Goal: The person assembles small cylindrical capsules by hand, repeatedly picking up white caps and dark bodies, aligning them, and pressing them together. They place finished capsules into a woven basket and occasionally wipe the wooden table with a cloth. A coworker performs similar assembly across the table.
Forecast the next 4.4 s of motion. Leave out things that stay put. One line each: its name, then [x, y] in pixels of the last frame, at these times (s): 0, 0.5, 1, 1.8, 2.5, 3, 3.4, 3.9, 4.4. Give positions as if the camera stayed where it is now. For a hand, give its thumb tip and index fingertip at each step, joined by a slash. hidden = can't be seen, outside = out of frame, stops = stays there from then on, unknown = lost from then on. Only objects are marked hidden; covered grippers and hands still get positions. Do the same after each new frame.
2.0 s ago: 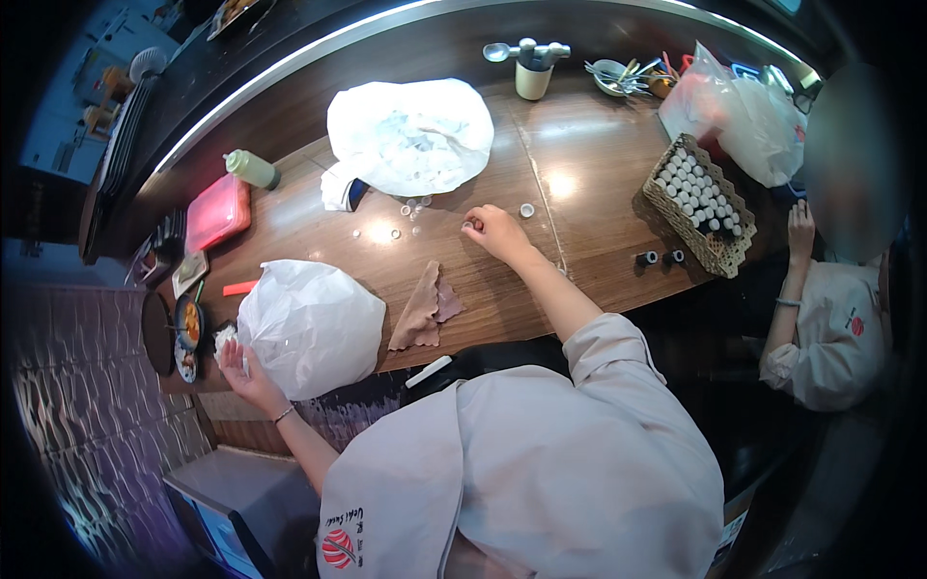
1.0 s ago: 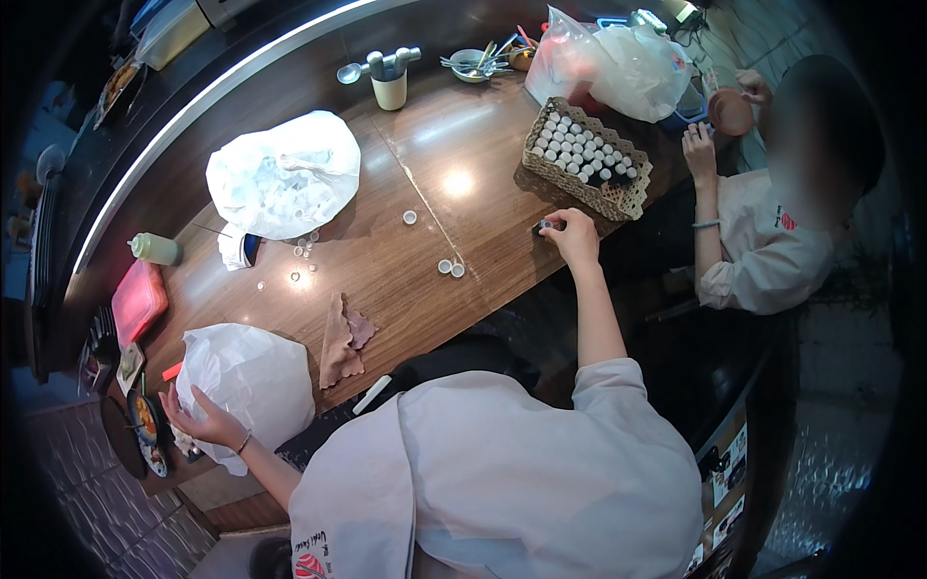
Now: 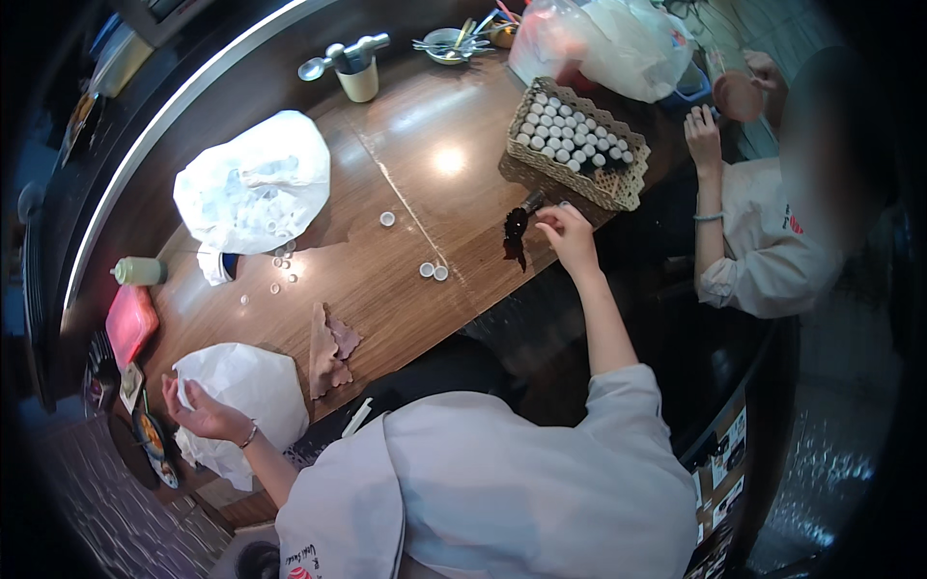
pinkish-brown cloth: [330, 352] [330, 352] [336, 340] [333, 340] [425, 268] [396, 231] [367, 233] [367, 288] [340, 315]
small uncapped sauce bottle: [533, 204] [528, 186] [511, 190] stops
left hand: [188, 382]/[173, 382] [271, 348]/[255, 339] [331, 347]/[318, 331] [307, 339]/[305, 336] [437, 315]/[433, 304] [396, 253]/[398, 245] [360, 254]/[362, 245] [336, 284]/[336, 278] [331, 301]/[333, 296]
right hand: [539, 224]/[538, 216] [526, 197]/[530, 181] [530, 194]/[529, 177] [513, 229]/[503, 228] [501, 138]/[464, 124] [448, 172]/[423, 174] [375, 200]/[351, 196] [357, 246]/[326, 225] [343, 295]/[317, 290]

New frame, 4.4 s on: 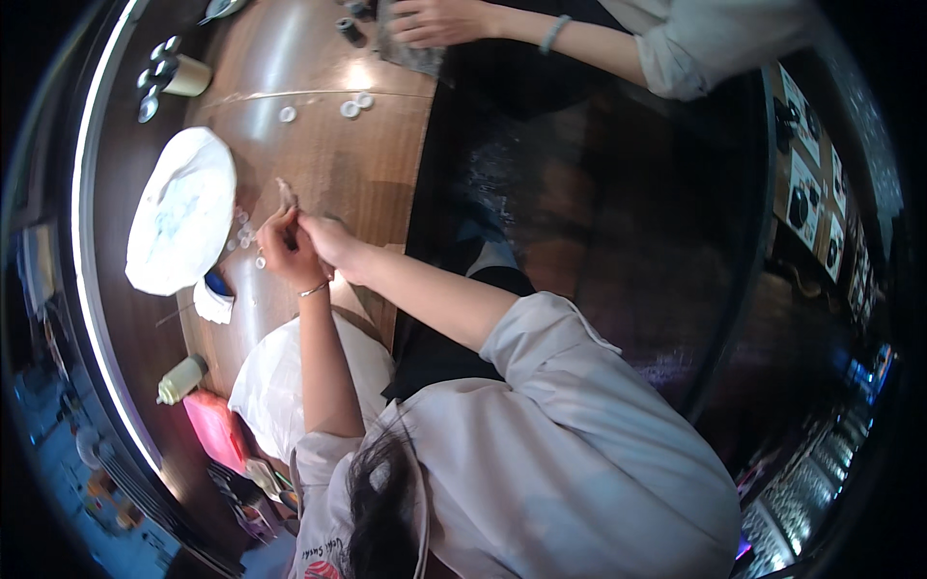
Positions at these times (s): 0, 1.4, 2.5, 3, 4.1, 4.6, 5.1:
pinkish-brown cloth: [287, 206] [277, 186] [314, 184] stops
gray cloth: [410, 43] [410, 43] [399, 12] [406, 29] stops
small uncapped sauce bottle: [358, 9] [358, 9] [358, 9] [358, 9] [339, 16] [324, 20] [324, 20]
small uncapped sauce bottle: [350, 32] [350, 32] [350, 32] [350, 32] [309, 49] [296, 50] [296, 50]
left hand: [299, 221]/[293, 212] [293, 206]/[274, 203] [293, 225]/[281, 219] [309, 99]/[299, 91] [325, 57]/[307, 56] [299, 108]/[281, 104] [336, 204]/[310, 193]
right hand: [302, 205]/[282, 225] [296, 176]/[291, 209] [405, 32]/[391, 19] [379, 14]/outside [351, 22]/[340, 12] [372, 22]/[359, 11] [379, 48]/[365, 16]

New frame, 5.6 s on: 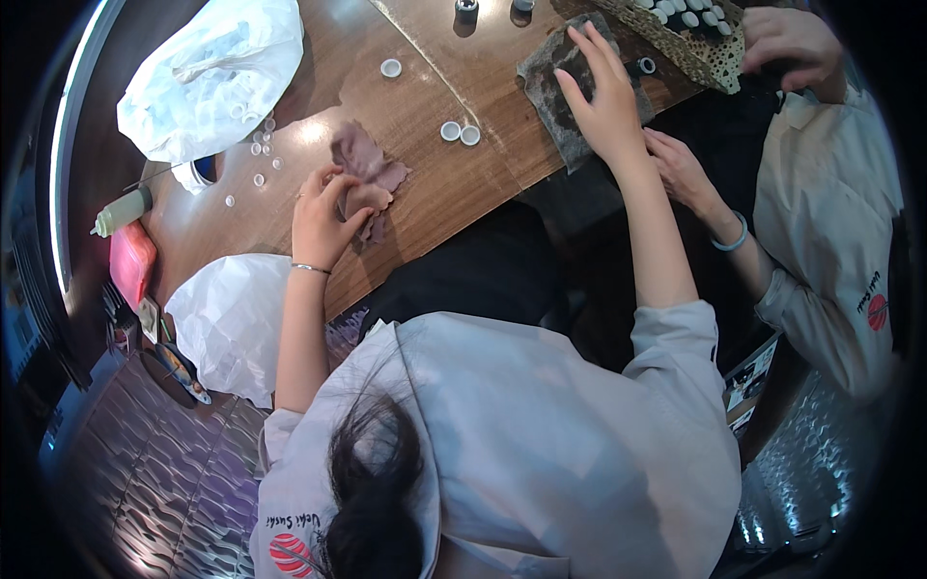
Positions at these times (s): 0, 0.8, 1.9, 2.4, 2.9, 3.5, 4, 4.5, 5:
pinkish-brown cloth: [368, 177] [528, 139] [587, 96] [574, 87] [567, 76] [561, 70] [544, 71] [533, 61] [534, 103]
gray cloth: [582, 93] [593, 69] [593, 69] [588, 73] [576, 63] [571, 63] [567, 56] [552, 33] [550, 71]
left hand: [362, 206]/[351, 184] [507, 100]/[513, 106] [486, 57]/[484, 41] [396, 120]/[390, 105] [370, 145]/[362, 132] unknown
right hand: [562, 75]/[580, 34] [556, 141]/[561, 119] [624, 163]/[648, 144] [538, 85]/[560, 39] [530, 81]/[559, 30] [545, 68]/[555, 46] [546, 63]/[548, 27] [513, 47]/[504, 7] [520, 84]/[494, 57]

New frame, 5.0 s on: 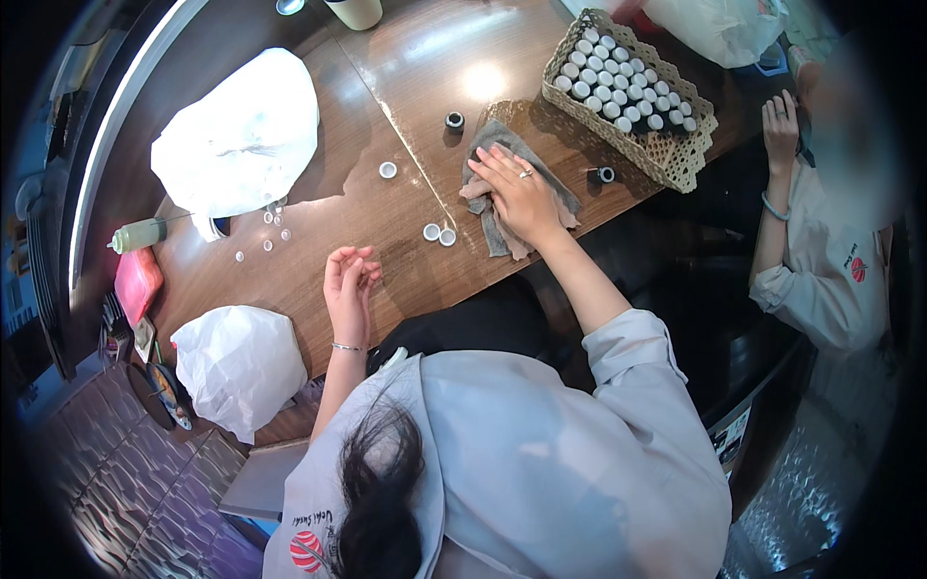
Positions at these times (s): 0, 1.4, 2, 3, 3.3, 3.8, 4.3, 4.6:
pinkish-brown cloth: [507, 206] [510, 159] [496, 137] [494, 191] hidden hidden hidden hidden
gray cloth: [517, 185] [526, 138] [506, 113] [490, 168] [490, 186] [518, 121] [497, 202] [506, 121]
left hand: [357, 259]/[352, 249] [338, 270]/[333, 259] [339, 265]/[333, 255] [345, 261]/[342, 251] [344, 263]/[341, 253] [335, 272]/[332, 264] [332, 271]/[328, 263] [339, 274]/[336, 265]
right hand: [496, 188]/[475, 164] [516, 152]/[525, 121] [501, 126]/[496, 94] [483, 191]/[473, 159] [486, 210]/[474, 183] [513, 133]/[511, 106] [503, 224]/[483, 199] [490, 146]/[490, 116]

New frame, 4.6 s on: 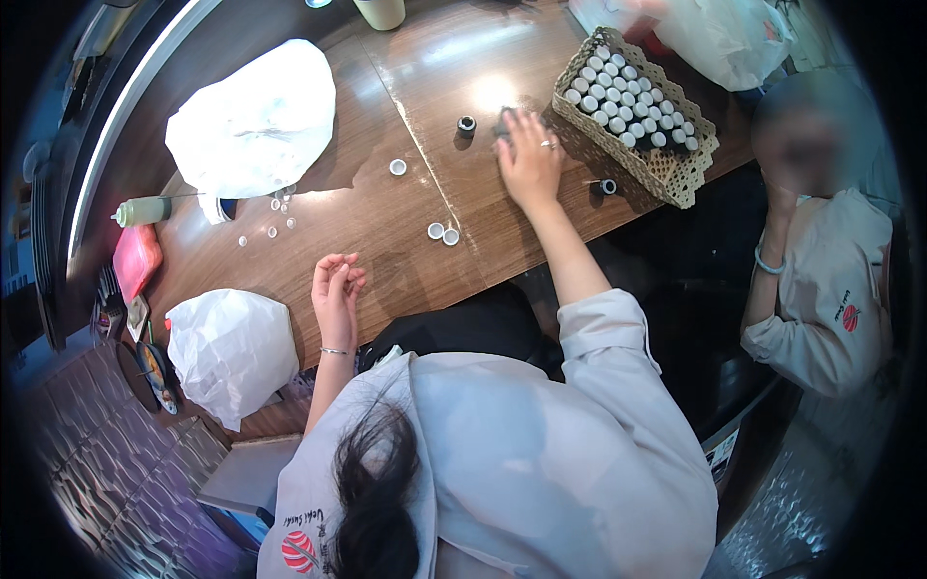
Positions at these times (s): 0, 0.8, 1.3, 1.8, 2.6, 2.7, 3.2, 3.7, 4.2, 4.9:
gray cloth: [514, 130] [524, 119] [446, 169] [513, 150] [494, 183] [492, 203] [529, 215] [529, 207] [543, 222] [533, 214]
left hand: [342, 266]/[339, 257] [326, 280]/[322, 270] [324, 280]/[320, 270] [326, 279]/[322, 271] [319, 295]/[316, 286] [312, 297]/[309, 286] [296, 353]/[306, 339] [349, 478]/[372, 475] [467, 436]/[479, 423] [398, 344]/[407, 323]
right hand: [497, 153]/[499, 124] [513, 128]/[519, 102] [445, 190]/[438, 160] [504, 164]/[508, 133] [488, 197]/[490, 167] [488, 221]/[488, 191] [523, 229]/[525, 208] [530, 230]/[525, 203] [543, 237]/[538, 208] [526, 232]/[533, 200]

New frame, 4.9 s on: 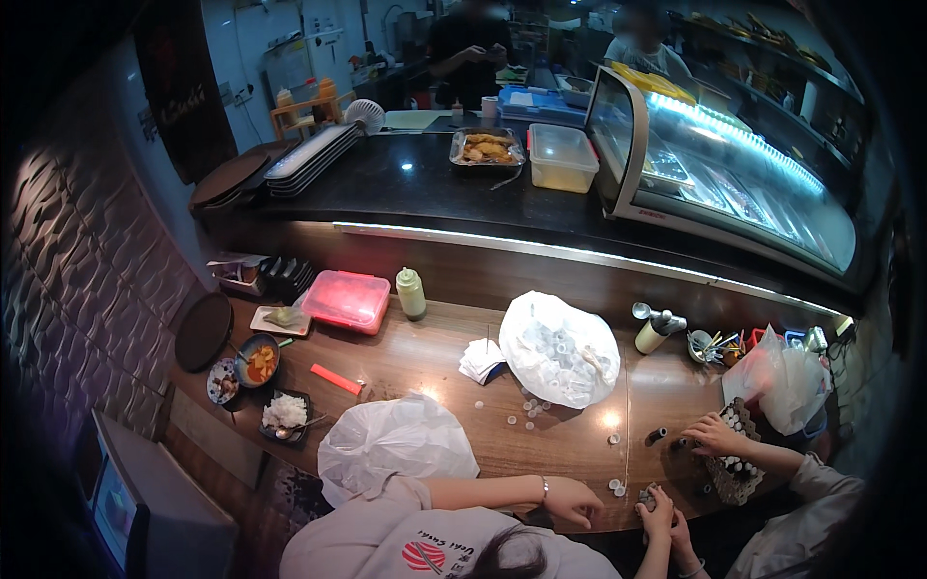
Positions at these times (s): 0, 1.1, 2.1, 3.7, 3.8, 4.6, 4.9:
gray cloth: [647, 499] [645, 494] [661, 491] [686, 455] stops
left hand: [586, 529]/[590, 522] [530, 498]/[534, 493] [513, 499]/[520, 494] unknown
right hand: [638, 509]/[652, 491] [632, 511]/[641, 498] [641, 511]/[657, 494] [641, 505]/[634, 498] [648, 503]/[636, 496] [661, 507]/[641, 497] [660, 510]/[643, 499]

